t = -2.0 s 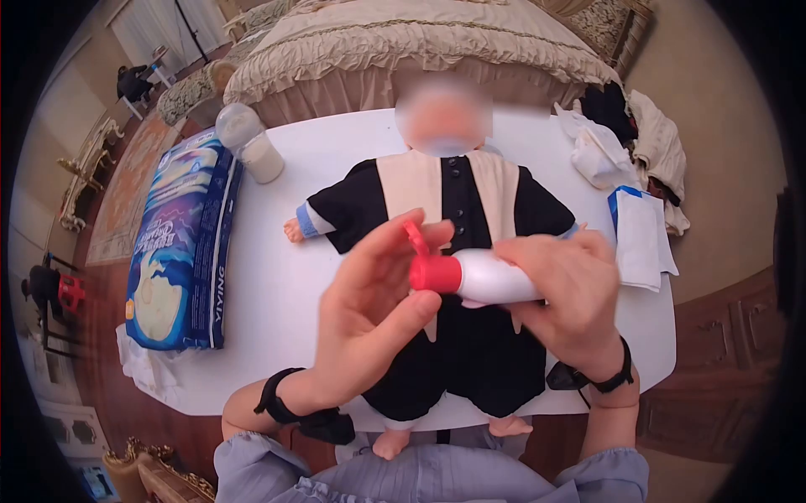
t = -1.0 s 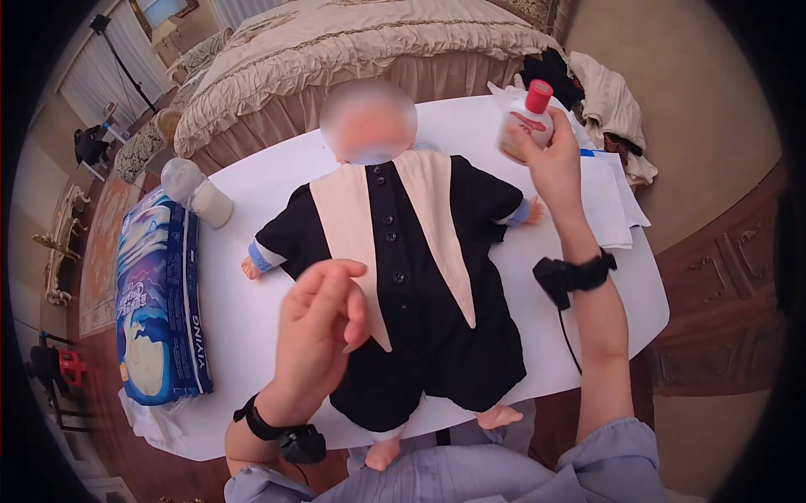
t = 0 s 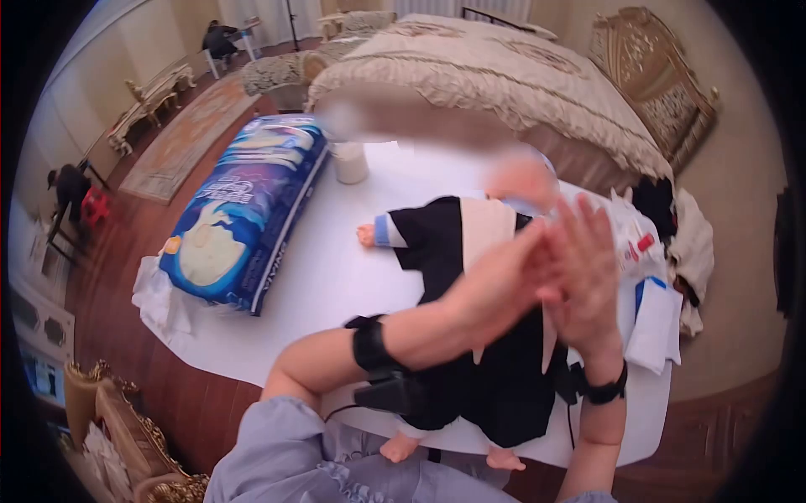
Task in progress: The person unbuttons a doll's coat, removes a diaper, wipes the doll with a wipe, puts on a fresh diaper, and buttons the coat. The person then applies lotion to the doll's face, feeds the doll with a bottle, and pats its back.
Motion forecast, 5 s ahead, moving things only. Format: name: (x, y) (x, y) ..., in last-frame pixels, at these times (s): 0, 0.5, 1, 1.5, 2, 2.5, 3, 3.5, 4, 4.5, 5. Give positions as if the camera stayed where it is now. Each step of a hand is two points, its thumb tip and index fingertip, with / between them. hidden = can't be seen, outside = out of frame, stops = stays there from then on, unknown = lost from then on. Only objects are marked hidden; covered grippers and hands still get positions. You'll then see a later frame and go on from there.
baby bottle with milk: (349, 157) (349, 157) (349, 157) (349, 157) (349, 157) (349, 157) (349, 157) (349, 157) (349, 132) (558, 242) (560, 233)
clear dome bottle cap: (340, 123) (340, 123) (340, 123) (340, 123) (340, 123) (340, 123) (340, 123) (340, 123) (349, 113) (559, 205) (404, 92)
left hand: (533, 223)/(561, 224) (537, 200)/(590, 196) (521, 178)/(513, 148) (524, 192)/(521, 155) (525, 194)/(520, 159) (520, 188)/(516, 164) (523, 196)/(511, 163) (454, 128)/(430, 100) (380, 123)/(339, 106) (581, 279)/(578, 157) (424, 87)/(386, 71)
right hand: (548, 277)/(564, 214) (545, 287)/(575, 185) (539, 176)/(550, 150) (538, 195)/(549, 165) (533, 207)/(553, 175) (533, 210)/(551, 179) (530, 213)/(552, 182) (538, 225)/(549, 192) (538, 230)/(547, 193) (508, 274)/(541, 207) (511, 267)/(543, 213)

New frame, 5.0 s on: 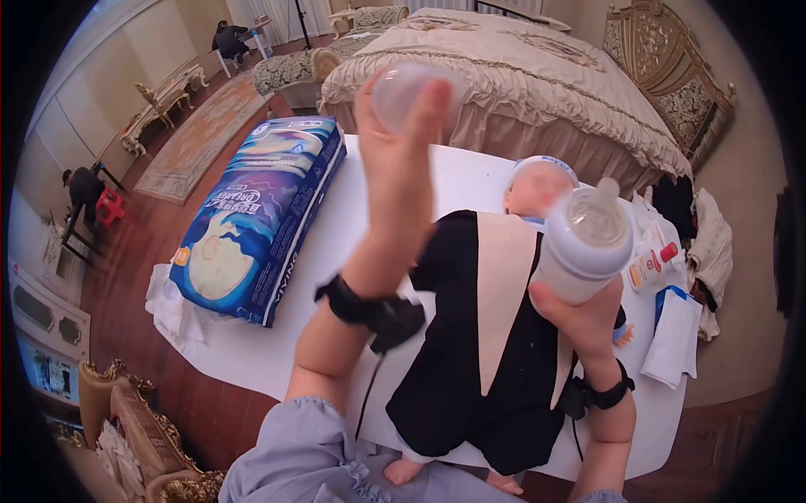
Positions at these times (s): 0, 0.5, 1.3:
baby bottle with milk: (583, 249) (606, 253) (633, 234)
clear dome bottle cap: (413, 98) (363, 171) (359, 189)
left hand: (435, 93)/(392, 73) (384, 182)/(355, 155) (382, 294)/(395, 285)
right hand: (530, 289)/(567, 230) (556, 288)/(590, 231) (586, 260)/(615, 220)

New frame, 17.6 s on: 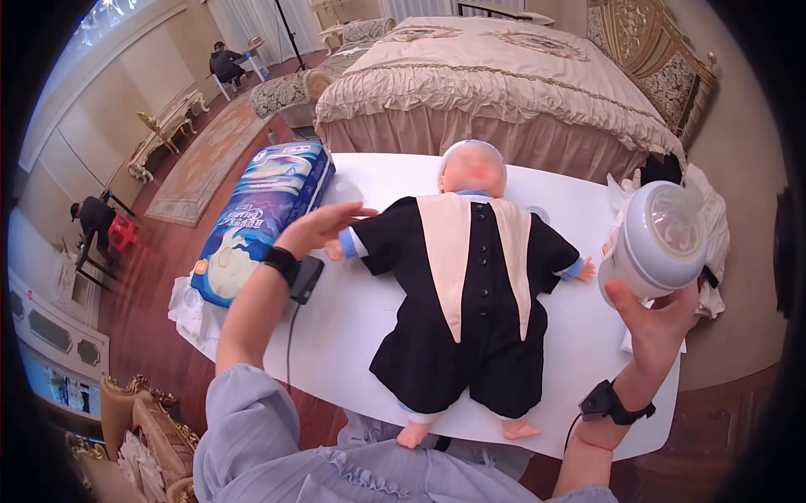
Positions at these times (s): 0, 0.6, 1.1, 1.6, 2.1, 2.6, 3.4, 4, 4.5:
baby bottle with milk: (651, 249) (549, 254) (500, 248) (497, 259) (405, 192) (324, 176) (337, 186) stops
clear dome bottle cap: (344, 195) (351, 192) (460, 206) (467, 225) (348, 159) (325, 163) stops
left hand: (356, 205)/(367, 216) (362, 198)/(349, 171) (464, 237)/(452, 167) (477, 270)/(467, 182) (400, 199)/(368, 154) (349, 175)/(317, 158) (343, 174)/(320, 161) (425, 261)/(423, 236) (402, 256)/(408, 260)
right hand: (607, 285)/(656, 232) (511, 291)/(554, 220) (485, 277)/(516, 221) (483, 282)/(518, 224) (501, 290)/(558, 214) (641, 229)/(672, 195) (694, 222)/(710, 212) (552, 290)/(554, 293) (515, 312)/(522, 280)

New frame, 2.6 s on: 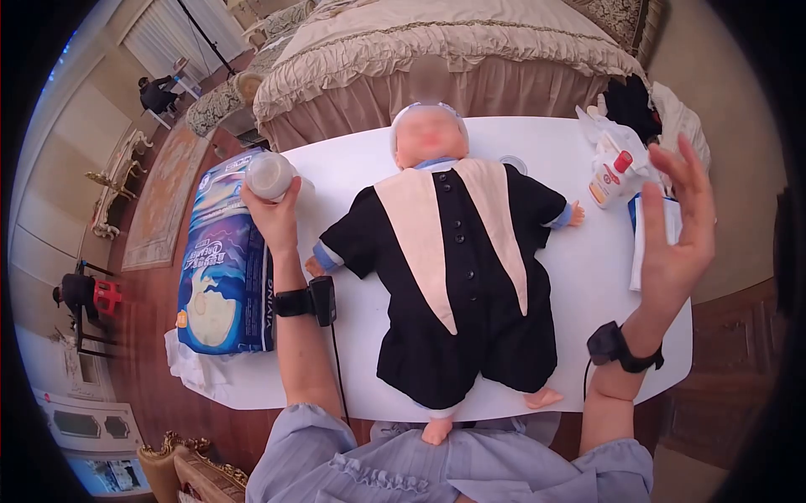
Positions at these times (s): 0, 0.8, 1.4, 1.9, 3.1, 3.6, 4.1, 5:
baby bottle with milk: (271, 187) (289, 191) stops
baby doll in black coat: (463, 267) (463, 267) (463, 267) (462, 265) (492, 180) (383, 270) hidden hidden
left hand: (296, 177)/(258, 169) (291, 177)/(263, 170) (403, 253)/(394, 227) (377, 248)/(385, 249) unknown
right hand: (646, 180)/(676, 138) (695, 159)/(710, 146) (549, 251)/(552, 253) (513, 277)/(512, 242) (540, 122)/(521, 49) (418, 253)/(366, 209) (487, 293)/(492, 277) (384, 322)/(345, 278)

